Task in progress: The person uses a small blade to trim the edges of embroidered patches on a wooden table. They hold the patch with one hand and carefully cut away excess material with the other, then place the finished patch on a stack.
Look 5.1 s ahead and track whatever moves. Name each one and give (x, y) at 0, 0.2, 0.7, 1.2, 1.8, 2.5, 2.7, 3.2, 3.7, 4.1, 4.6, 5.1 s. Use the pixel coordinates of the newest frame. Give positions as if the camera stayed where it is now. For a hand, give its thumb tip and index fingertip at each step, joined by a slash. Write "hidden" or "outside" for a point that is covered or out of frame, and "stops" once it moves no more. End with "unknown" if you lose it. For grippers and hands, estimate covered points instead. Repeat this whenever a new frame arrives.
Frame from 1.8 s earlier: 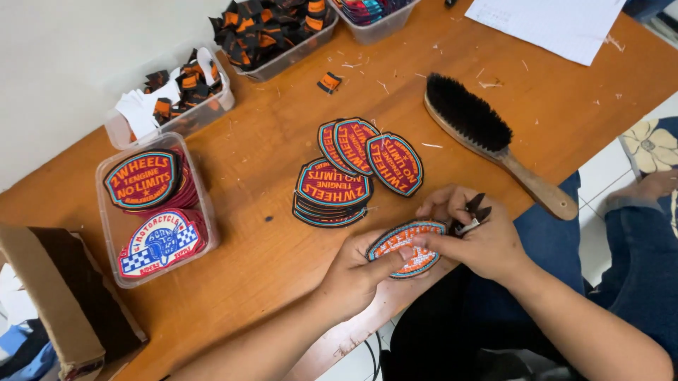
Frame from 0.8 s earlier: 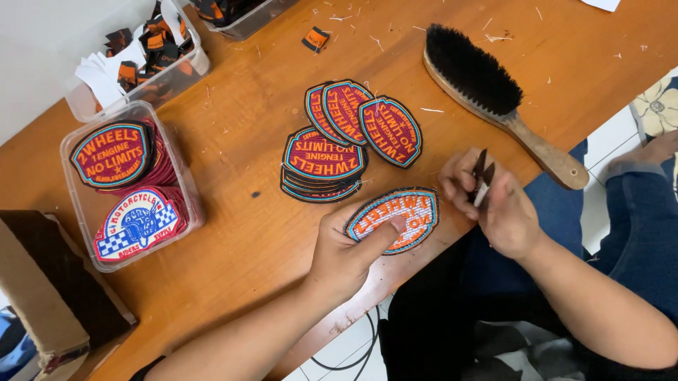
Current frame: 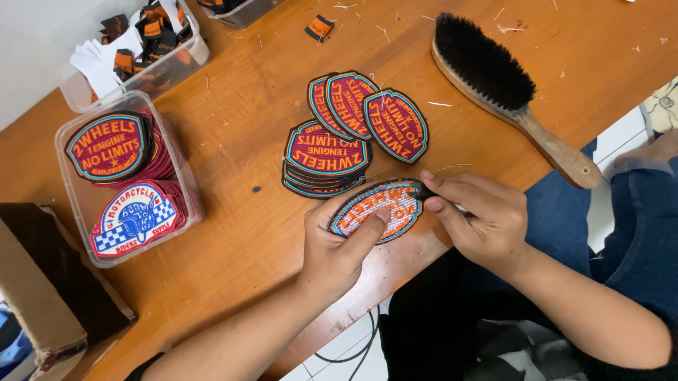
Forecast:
oval embroidered patch: (377, 211) (378, 213) (382, 213) (385, 218) (385, 217) (379, 211) (382, 211) (375, 190) (404, 219) (401, 215) (397, 224) (401, 226)
black thread snips: (436, 197) (437, 197) (442, 198) (446, 201) (456, 198) (466, 187) (461, 194) (449, 198) (468, 193) (441, 201) (428, 202) (433, 204)
left hand: (392, 207)/(389, 183) (394, 209)/(391, 184) (398, 210)/(396, 187) (403, 215)/(405, 192) (399, 212)/(402, 191) (390, 211)/(387, 189) (396, 210)/(394, 188) (362, 186)/(364, 149) (419, 245)/(416, 221) (410, 222)/(407, 182) (395, 202)/(404, 176) (403, 205)/(414, 180)
right hand: (422, 193)/(418, 182) (427, 191)/(419, 181) (430, 192)/(425, 188) (426, 195)/(425, 181) (438, 191)/(433, 184) (441, 209)/(440, 176) (416, 221)/(431, 184) (432, 202)/(429, 176) (434, 198)/(438, 190) (430, 204)/(420, 180) (416, 200)/(414, 184) (419, 199)/(417, 184)

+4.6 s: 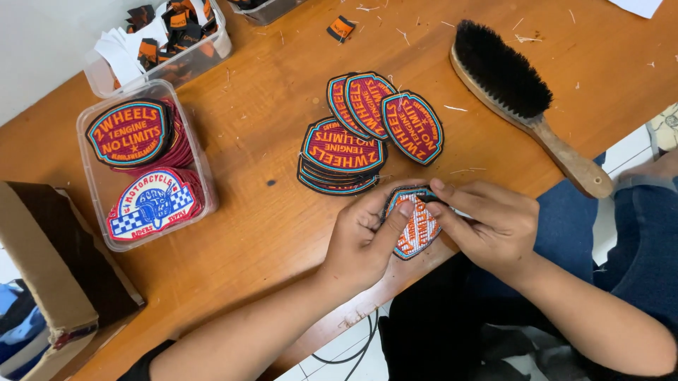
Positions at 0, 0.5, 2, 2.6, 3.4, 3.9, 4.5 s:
black thread snips: (443, 203) (447, 205) (442, 206) (435, 201) (426, 206) (425, 206) (446, 205)
left hand: (413, 201)/(422, 175) (420, 203)/(431, 180) (416, 203)/(429, 192) (413, 208)/(427, 203) (403, 208)/(414, 204) stops
right hand: (431, 200)/(430, 185) (433, 200)/(433, 184) (433, 202)/(436, 189) (438, 204)/(437, 193) (433, 208)/(424, 196) (432, 207)/(423, 197) (436, 204)/(434, 197)

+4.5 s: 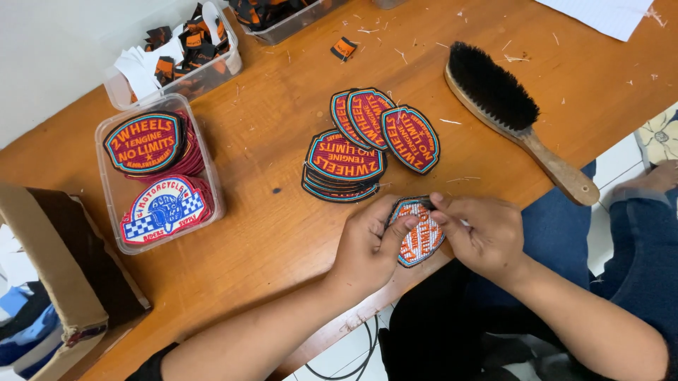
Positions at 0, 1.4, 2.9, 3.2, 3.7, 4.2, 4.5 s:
black thread snips: (443, 211) (466, 195) (447, 203) (451, 200) (450, 205) (453, 203) (447, 208)
left hand: (409, 213)/(417, 207) (414, 215)/(422, 215) (410, 206)/(418, 190) (415, 207)/(422, 189) (411, 209)/(419, 192) (416, 216)/(425, 208) (415, 217)/(424, 210)
right hand: (434, 210)/(432, 203) (429, 206)/(435, 194) (430, 202)/(426, 184) (433, 199)/(430, 180) (429, 206)/(427, 187) stops

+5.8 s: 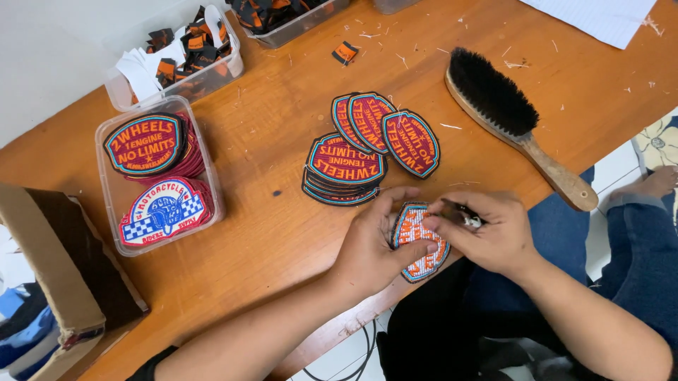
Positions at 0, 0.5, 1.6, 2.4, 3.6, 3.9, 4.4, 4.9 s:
oval embroidered patch: (421, 242) (421, 245) (411, 231) (413, 235) (412, 231) (411, 232) (409, 232) (420, 243)
black thread snips: (463, 214) (449, 215) (439, 216) (441, 218) (439, 216) (437, 217) (431, 218) (453, 206)
left hand: (434, 246)/(420, 189) (437, 246)/(429, 181) (417, 220)/(422, 199) (419, 222)/(427, 216) (415, 218)/(420, 212) (415, 219)/(421, 216) (415, 216)/(423, 208) (428, 238)/(426, 224)
right hand: (425, 215)/(433, 205) (417, 221)/(423, 185) (427, 212)/(419, 198) (424, 215)/(418, 202) (427, 214)/(421, 211) (425, 216)/(422, 214) (423, 215)/(420, 220) (419, 241)/(425, 180)

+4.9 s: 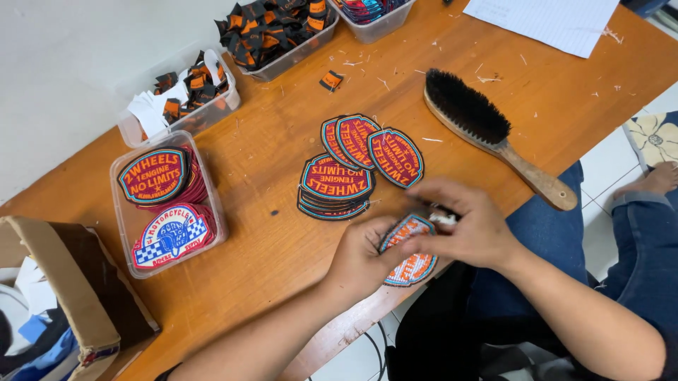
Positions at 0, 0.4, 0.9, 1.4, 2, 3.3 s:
oval embroidered patch: (409, 250) (406, 233) (397, 231) stops
black thread snips: (436, 213) (458, 189) (423, 222) (421, 221) (425, 222) (429, 220)
left hand: (416, 245)/(414, 232) (414, 234)/(410, 214) (403, 224)/(404, 205) (406, 222)/(410, 212) (408, 224)/(411, 214) (400, 222)/(407, 216)
right hand: (408, 248)/(409, 191) (437, 183)/(430, 187) (422, 221)/(413, 207) stops

